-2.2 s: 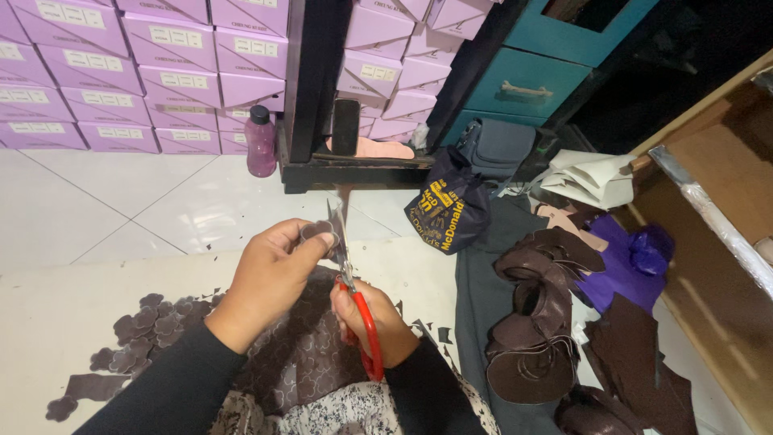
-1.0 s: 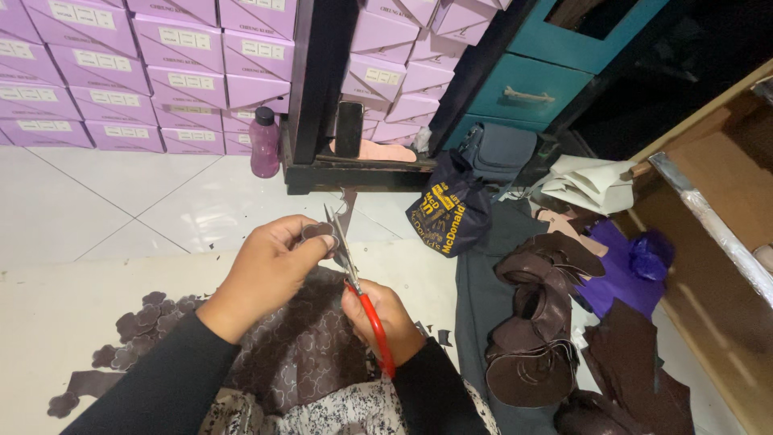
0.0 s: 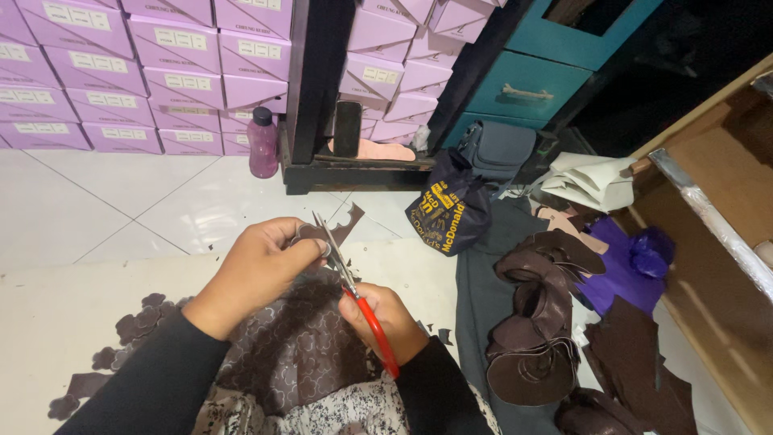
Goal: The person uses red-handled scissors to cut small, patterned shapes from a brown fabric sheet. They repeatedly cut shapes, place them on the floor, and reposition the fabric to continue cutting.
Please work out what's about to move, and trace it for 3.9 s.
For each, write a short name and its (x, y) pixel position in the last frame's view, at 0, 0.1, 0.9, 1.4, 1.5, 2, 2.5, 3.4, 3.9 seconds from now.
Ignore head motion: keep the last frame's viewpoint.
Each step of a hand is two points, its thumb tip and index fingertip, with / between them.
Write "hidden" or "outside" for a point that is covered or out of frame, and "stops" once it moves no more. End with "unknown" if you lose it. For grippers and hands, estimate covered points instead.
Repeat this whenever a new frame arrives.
red-handled scissors: (351, 290) (351, 289) (351, 283) (353, 280) (353, 281) (353, 285) (355, 284) (387, 273) (392, 273)
small brown flower-shaped fabric piece: (315, 240) (316, 239) (323, 243) (330, 248) (331, 247) (322, 249) (321, 247) (207, 262) hidden
left hand: (320, 243)/(324, 251) (319, 242)/(325, 249) (327, 246)/(334, 250) (331, 245)/(325, 246) (330, 245)/(324, 245) (322, 238)/(328, 242) (322, 242)/(329, 239) (221, 241)/(213, 267) (257, 264)/(248, 269)
right hand: (344, 297)/(349, 320) (344, 300)/(347, 318) (343, 292)/(341, 313) (343, 289)/(344, 310) (343, 292)/(343, 312) (343, 294)/(344, 315) (347, 290)/(351, 317) (376, 273)/(369, 298) (379, 273)/(374, 301)

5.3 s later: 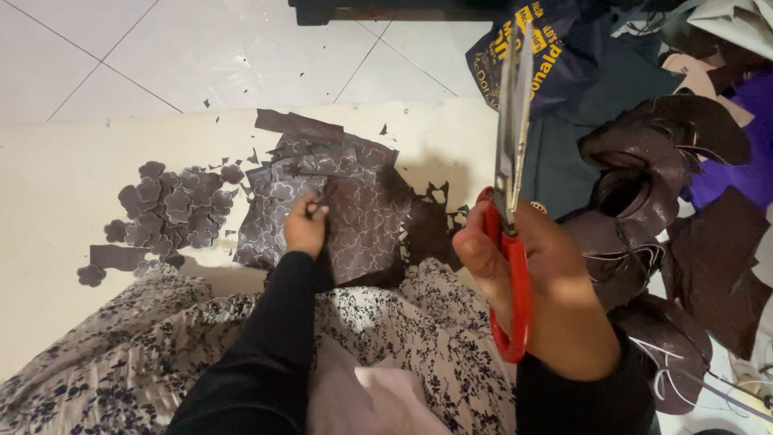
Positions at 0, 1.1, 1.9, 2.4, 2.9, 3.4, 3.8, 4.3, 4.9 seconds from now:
red-handled scissors: (507, 217) (515, 210) (695, 247) (623, 235) (590, 206) (487, 183) (480, 169) (487, 174) (472, 171)
brown fabric sheet with flower outlines: (338, 221) (338, 221) (338, 221) (338, 221) (338, 221) (323, 225) (330, 231) (342, 231) (340, 228)
left hand: (325, 197)/(319, 183) (307, 179)/(299, 180) (434, 286)/(415, 240) (429, 285)/(431, 266) (367, 296)/(349, 252) (352, 269)/(319, 234) (309, 251)/(278, 233) (318, 235)/(306, 203) (327, 222)/(300, 188)
right hand: (460, 237)/(472, 252) (474, 238)/(486, 242) (662, 250)/(630, 258) (582, 259)/(578, 278) (540, 228)/(544, 244) (451, 211)/(471, 226) (447, 196)/(462, 202) (450, 198)/(473, 211) (444, 203)/(455, 210)

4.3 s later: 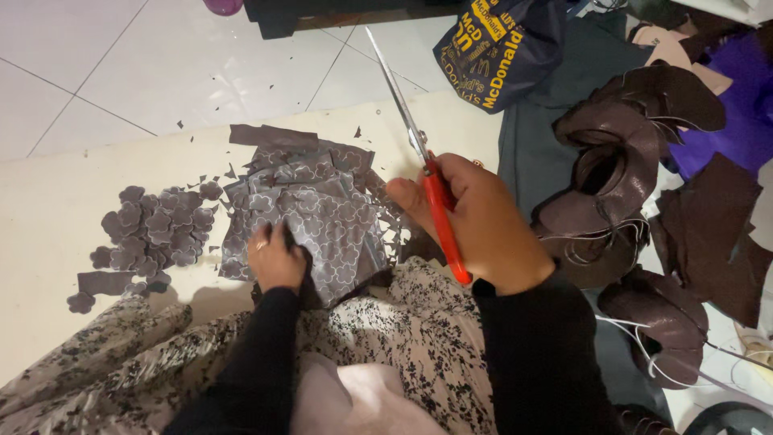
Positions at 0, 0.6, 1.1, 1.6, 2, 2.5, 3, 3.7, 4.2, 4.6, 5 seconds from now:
red-handled scissors: (428, 164) (413, 163) (392, 172) (387, 178) (398, 153) (479, 104) (532, 82) (550, 133) (451, 131) (369, 172) (389, 172)
brown fabric sheet with flower outlines: (319, 236) (317, 231) (318, 241) (323, 236) (317, 194) (370, 94) (285, 107) (216, 1) outside outside outside
left hand: (298, 242)/(282, 212) (308, 228)/(277, 197) (304, 197)/(282, 190) (307, 235)/(287, 219) (299, 179)/(285, 176) (288, 45)/(318, 42) (265, 180)/(319, 161) (259, 108)/(327, 79) (250, 40)/(275, 42) (269, 50)/(313, 41) (301, 79)/(351, 70)
right hand: (391, 192)/(421, 203) (386, 197)/(404, 203) (362, 202)/(409, 215) (363, 207)/(401, 218) (374, 177)/(398, 197) (427, 116)/(434, 106) (448, 97)/(480, 57) (437, 152)/(481, 139) (411, 144)/(416, 157) (343, 185)/(333, 194) (366, 181)/(351, 195)

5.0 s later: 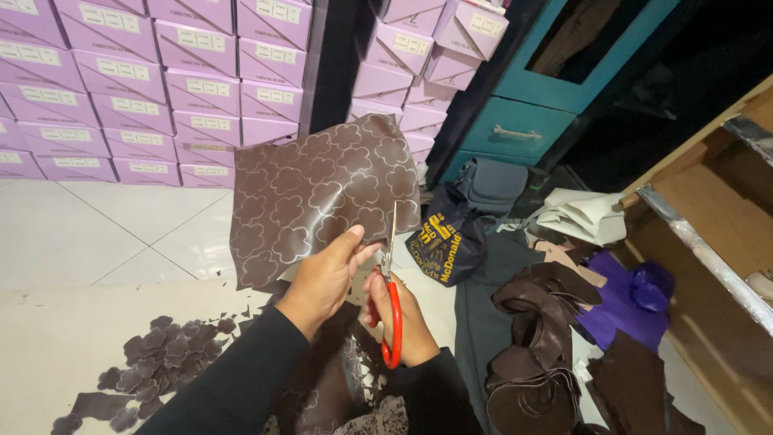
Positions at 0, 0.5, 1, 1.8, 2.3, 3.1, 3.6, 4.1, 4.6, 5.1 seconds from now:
red-handled scissors: (388, 277) (383, 272) (374, 271) (372, 272) (376, 269) (375, 269) (375, 267) (380, 266) (385, 262) (394, 261)
brown fabric sheet with flower outlines: (324, 197) (316, 194) (309, 189) (303, 190) (317, 198) (318, 196) (316, 198) (322, 198) (324, 194) (330, 199)
left hand: (353, 231)/(372, 232) (347, 230)/(365, 231) (334, 223)/(349, 228) (331, 221)/(346, 229) (344, 234)/(348, 256) (345, 238)/(346, 260) (345, 239)/(348, 261) (349, 263)/(356, 258) (352, 262)/(360, 265) (351, 260)/(351, 273)
right hand: (378, 277)/(365, 291) (374, 272)/(367, 297) (364, 272)/(362, 297) (361, 273)/(362, 300) (366, 270)/(361, 295) (368, 269)/(357, 292) (365, 265)/(358, 294) (372, 262)/(359, 290) (379, 258)/(365, 286) (387, 255)/(377, 285)

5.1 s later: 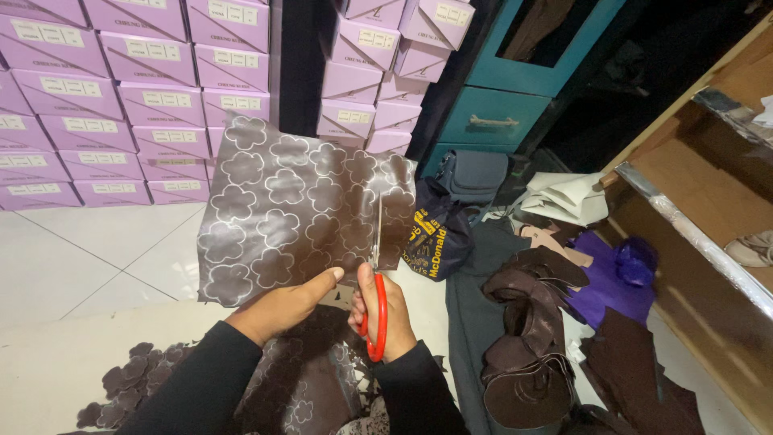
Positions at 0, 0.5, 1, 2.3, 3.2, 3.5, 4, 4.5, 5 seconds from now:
red-handled scissors: (376, 271) (376, 269) (391, 271) (340, 297) (338, 292) (341, 289) (345, 287) (346, 286) (350, 282)
brown fabric sheet with flower outlines: (304, 210) (299, 200) (309, 231) (296, 243) (292, 234) (302, 243) (306, 246) (307, 238) (313, 243)
left hand: (332, 273)/(334, 284) (331, 276)/(342, 281) (223, 217)/(244, 211) (296, 245)/(299, 231) (304, 241)/(299, 227) (313, 253)/(310, 239) (318, 252)/(314, 234) (318, 245)/(317, 234) (321, 248)/(321, 239)
right hand: (368, 266)/(360, 297) (367, 266)/(360, 298) (379, 274)/(377, 300) (339, 301)/(324, 331) (325, 293)/(332, 326) (331, 288)/(331, 322) (336, 289)/(330, 314) (333, 287)/(338, 319) (338, 284)/(343, 315)

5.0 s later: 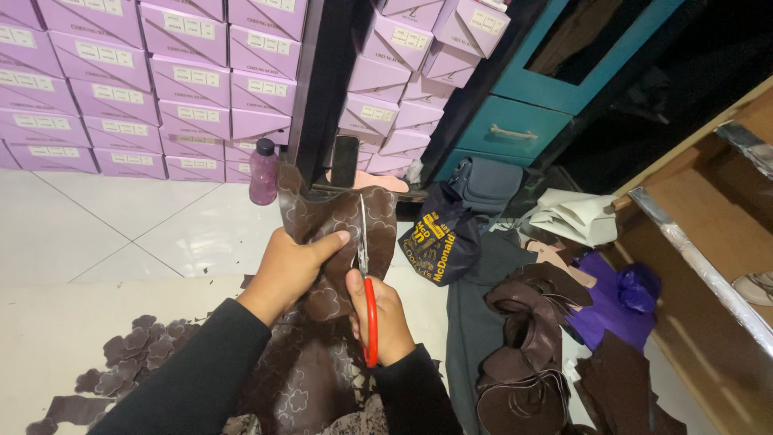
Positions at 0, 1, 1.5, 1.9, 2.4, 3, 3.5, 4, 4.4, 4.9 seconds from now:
red-handled scissors: (365, 273) (368, 271) (372, 270) (371, 270) (374, 269) (367, 269) (396, 265) (437, 265) (426, 261) (349, 286)
brown fabric sheet with flower outlines: (335, 230) (338, 236) (339, 237) (335, 242) (337, 244) (322, 240) (330, 244) (350, 255) (337, 237) (276, 193)
left hand: (343, 235)/(342, 227) (348, 242)/(348, 239) (347, 244)/(351, 241) (339, 228)/(343, 238) (344, 232)/(345, 248) (332, 236)/(327, 254) (337, 255)/(344, 239) (343, 274)/(348, 262) (339, 259)/(339, 236) (295, 213)/(289, 198)
right hand: (354, 274)/(354, 305) (364, 269)/(352, 298) (365, 269)/(354, 297) (363, 268)/(357, 300) (366, 265)/(359, 297) (363, 268)/(360, 304) (357, 280)/(360, 263) (398, 266)/(390, 244) (389, 263)/(398, 272) (338, 296)/(342, 318)

